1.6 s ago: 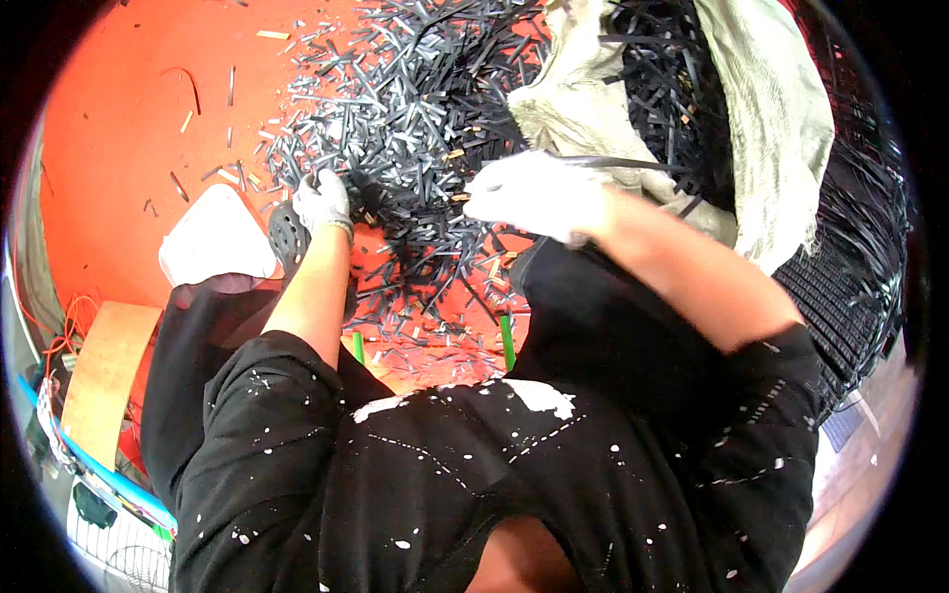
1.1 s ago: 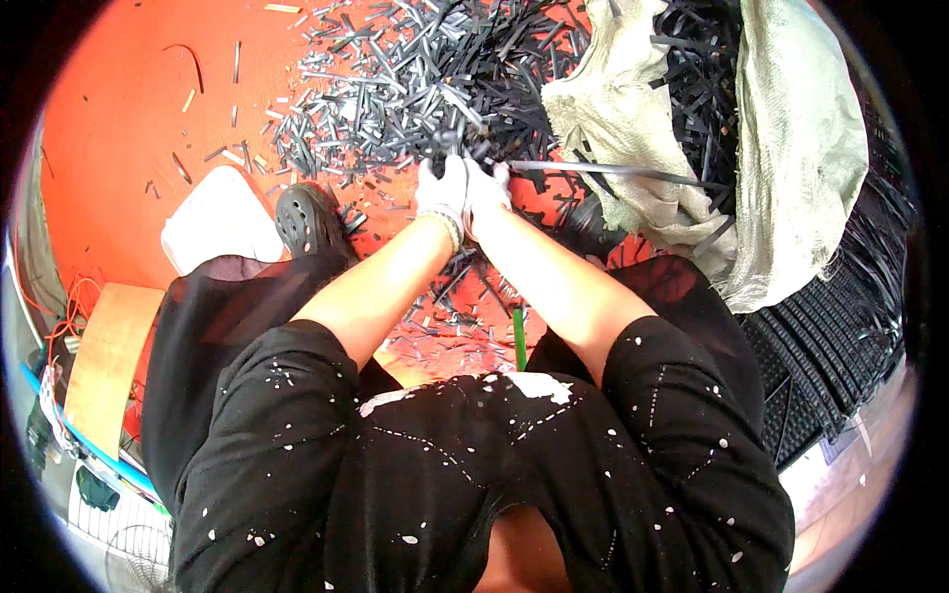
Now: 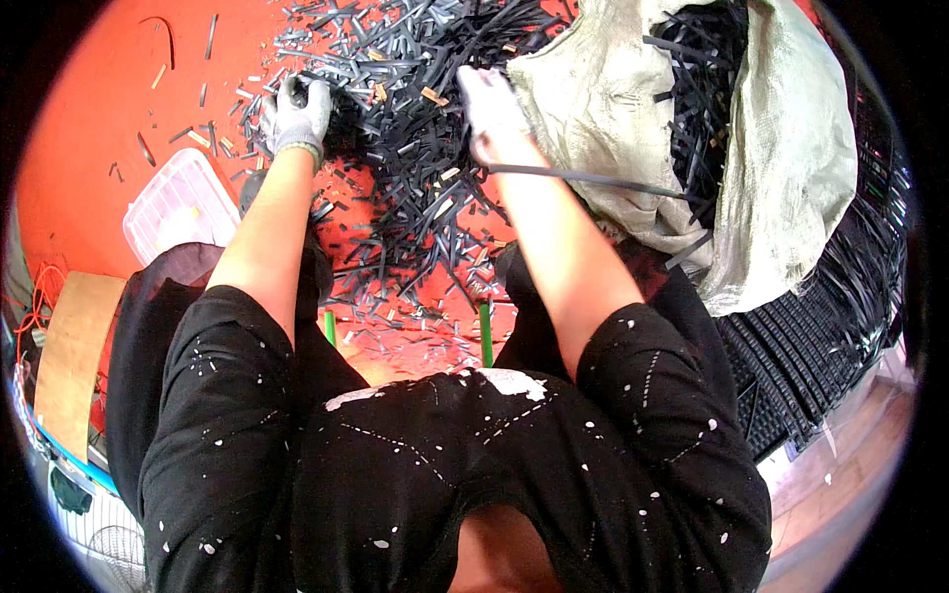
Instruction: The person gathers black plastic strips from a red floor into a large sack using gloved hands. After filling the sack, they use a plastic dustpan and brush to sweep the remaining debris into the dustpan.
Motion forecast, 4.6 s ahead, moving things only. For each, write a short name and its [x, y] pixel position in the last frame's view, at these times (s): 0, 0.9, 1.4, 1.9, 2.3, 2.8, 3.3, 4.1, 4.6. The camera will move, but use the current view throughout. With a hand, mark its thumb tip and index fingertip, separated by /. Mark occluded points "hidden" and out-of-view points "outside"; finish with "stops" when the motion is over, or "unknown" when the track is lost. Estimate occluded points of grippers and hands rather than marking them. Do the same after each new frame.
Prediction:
large pale woven sack: [712, 148] [782, 196] [724, 167] stops
left hand: [322, 84]/[287, 79] [206, 446]/[172, 356] [191, 483]/[129, 392] [220, 492]/[135, 285] [185, 438]/[109, 260] unknown
right hand: [459, 70]/[475, 72] [717, 121]/[740, 95] [497, 179]/[508, 156] [506, 172]/[524, 164] [525, 117]/[525, 109] [618, 60]/[618, 63] [530, 71]/[539, 72] [517, 27]/[547, 15] [461, 6]/outside

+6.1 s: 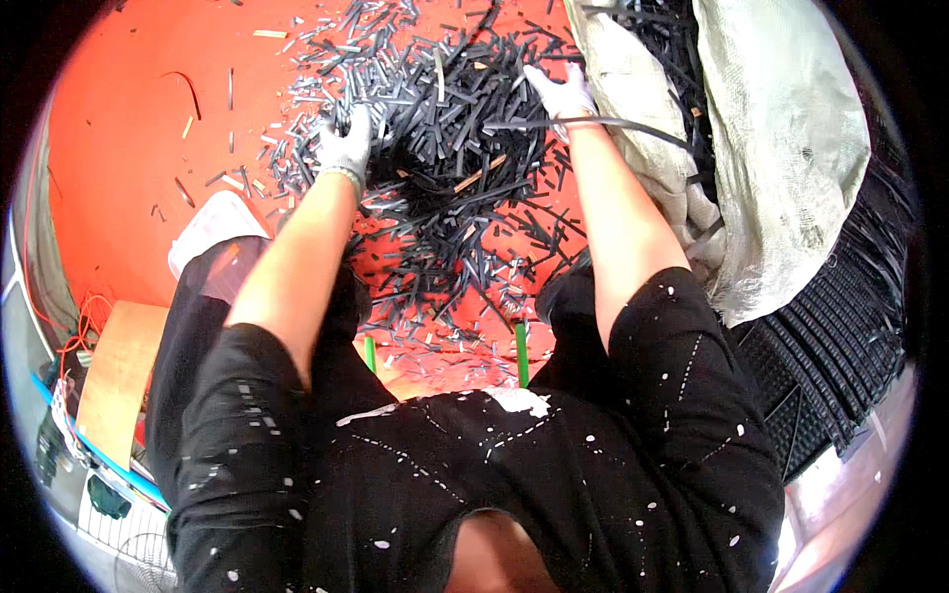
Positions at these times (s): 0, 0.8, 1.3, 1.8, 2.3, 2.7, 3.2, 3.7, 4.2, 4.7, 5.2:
bunch of black plastic strips: [445, 119] [427, 124] [447, 150] [433, 150] [440, 164] [450, 182] [466, 178] [447, 160] [445, 139] [620, 9] [662, 88]
left hand: [369, 135]/[336, 124] [393, 85]/[423, 95] [385, 145]/[372, 145] [395, 112]/[384, 116] [392, 140]/[399, 150] [423, 167]/[430, 179] [423, 160]/[439, 147] [391, 110]/[375, 116] [422, 139]/[449, 141] outside/[627, 8] [647, 60]/[678, 73]
right hand: [522, 73]/[569, 61] [437, 126]/[436, 98] [500, 139]/[520, 111] [464, 124]/[503, 124] [479, 166]/[496, 148] [455, 167]/[491, 159] [473, 189]/[496, 146] [512, 132]/[555, 133] [441, 136]/[436, 138] [628, 8]/[613, 15] [661, 79]/[671, 67]

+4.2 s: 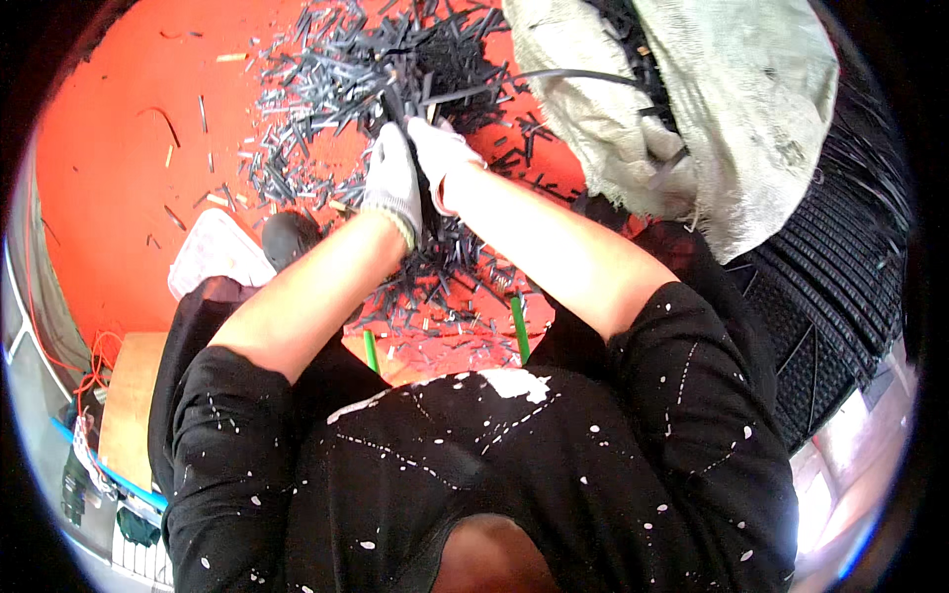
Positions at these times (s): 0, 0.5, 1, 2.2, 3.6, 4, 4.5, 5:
bunch of black plastic strips: [408, 119] outside [610, 32] hidden hidden hidden hidden hidden
bunch of black plastic strips: hidden hidden hidden hidden [423, 96] [413, 131] [416, 131] [419, 164]
left hand: [384, 122]/[413, 121] outside [587, 8]/[623, 16] outside [400, 85]/[411, 60] [334, 97]/[325, 100] [385, 143]/[403, 96] [364, 148]/[351, 153]
right hand: [402, 116]/[401, 120] outside [605, 22]/[618, 13] [748, 58]/[755, 35] [417, 60]/[428, 64] [433, 84]/[458, 83] [426, 104]/[431, 111] [481, 134]/[504, 137]

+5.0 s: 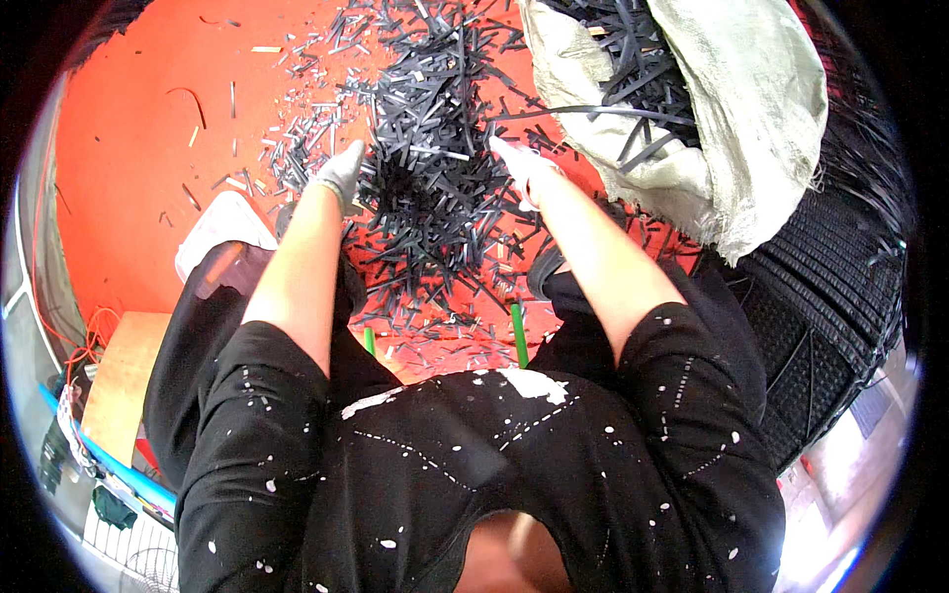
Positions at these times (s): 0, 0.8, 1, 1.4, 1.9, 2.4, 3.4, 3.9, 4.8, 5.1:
bunch of black plastic strips: [430, 170] [435, 179] [431, 192] [440, 178] [447, 183] [451, 150] [444, 116] [609, 26] hidden hidden
left hand: [380, 150]/[367, 157] [374, 161]/[380, 169] [374, 171]/[364, 187] [384, 165]/[397, 171] [430, 224]/[449, 236] [415, 138]/[417, 153] [447, 137]/[441, 104] [616, 49]/[618, 18] [398, 16]/outside [343, 146]/[335, 164]
right hand: [490, 146]/[510, 151] [487, 168]/[493, 155] [491, 164]/[518, 178] [480, 156]/[487, 165] [431, 234]/[431, 247] [486, 163]/[501, 129] [461, 154]/[471, 108] [615, 70]/[624, 18] [680, 79]/[673, 36] [455, 205]/[464, 192]

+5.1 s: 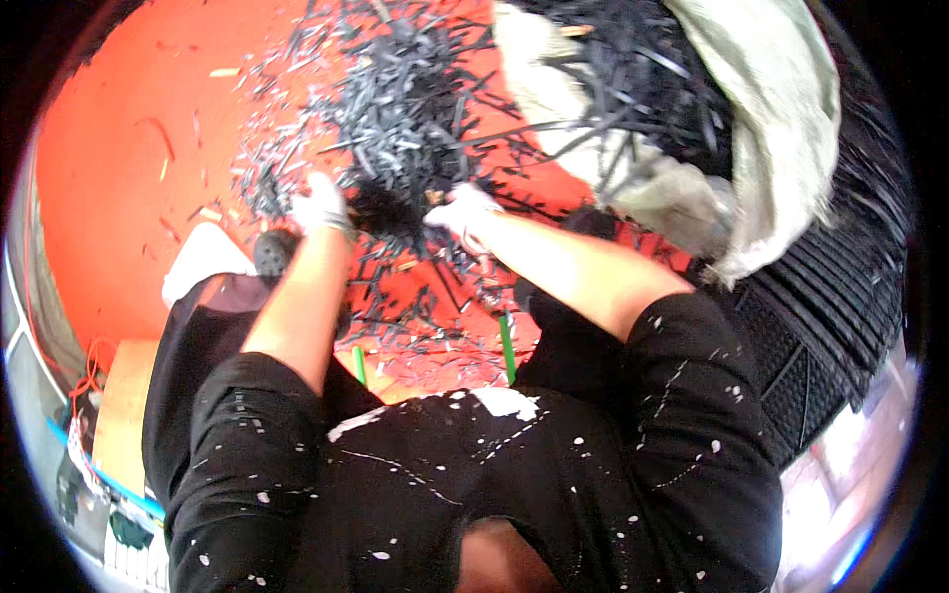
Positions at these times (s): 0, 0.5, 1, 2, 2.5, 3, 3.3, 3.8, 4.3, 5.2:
bunch of black plastic strips: [393, 200] [406, 144] [408, 132] [412, 174] [429, 138] [712, 105] hidden hidden hidden hidden
bunch of black plastic strips: hidden hidden hidden hidden hidden hidden hidden hidden [416, 192] [418, 168]
left hand: [312, 165]/[307, 183] [381, 110]/[374, 101] [412, 121]/[415, 93] [402, 196]/[398, 148] [442, 175]/[450, 118] [684, 73]/[673, 20] outside [321, 184]/[319, 182] [361, 191]/[325, 196] [404, 162]/[413, 174]
right hand: [431, 223]/[442, 207] [425, 146]/[442, 104] [426, 131]/[419, 85] [428, 179]/[419, 139] [470, 150]/[458, 99] [744, 101]/[770, 78] [740, 101]/[753, 75] [741, 103]/[736, 71] [456, 229]/[464, 206] [422, 189]/[424, 183]

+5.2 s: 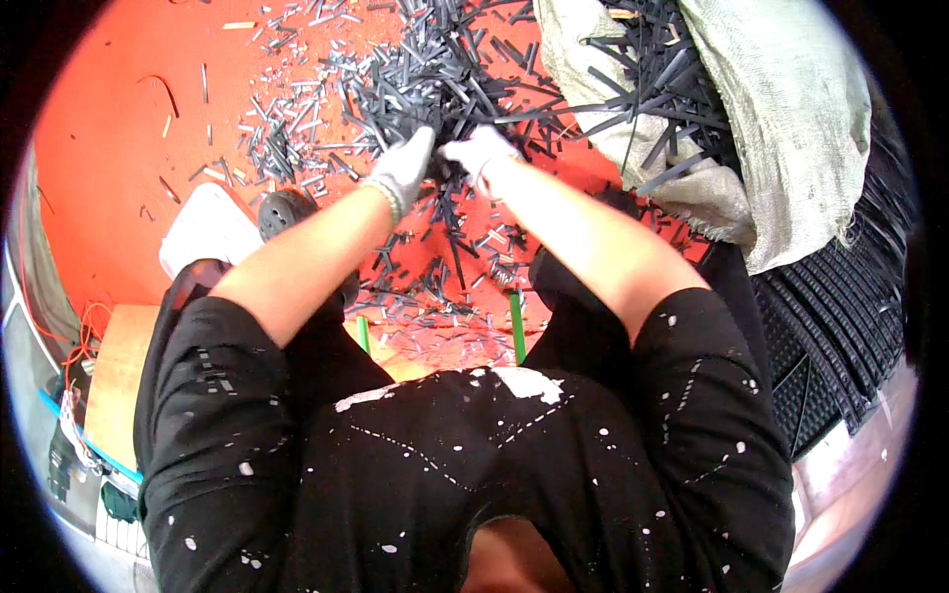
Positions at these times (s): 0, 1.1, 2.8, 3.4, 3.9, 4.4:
bunch of black plastic strips: [442, 133] [459, 50] [455, 127] [549, 125] [740, 115] hidden
left hand: [430, 126]/[436, 139] outside [431, 152]/[446, 96] [559, 93]/[578, 86] [728, 111]/[749, 73] outside
right hand: [444, 156]/[445, 150] [509, 8]/[526, 1] [454, 155]/[460, 105] [552, 159]/[570, 80] [762, 91]/[781, 74] [809, 109]/[813, 85]

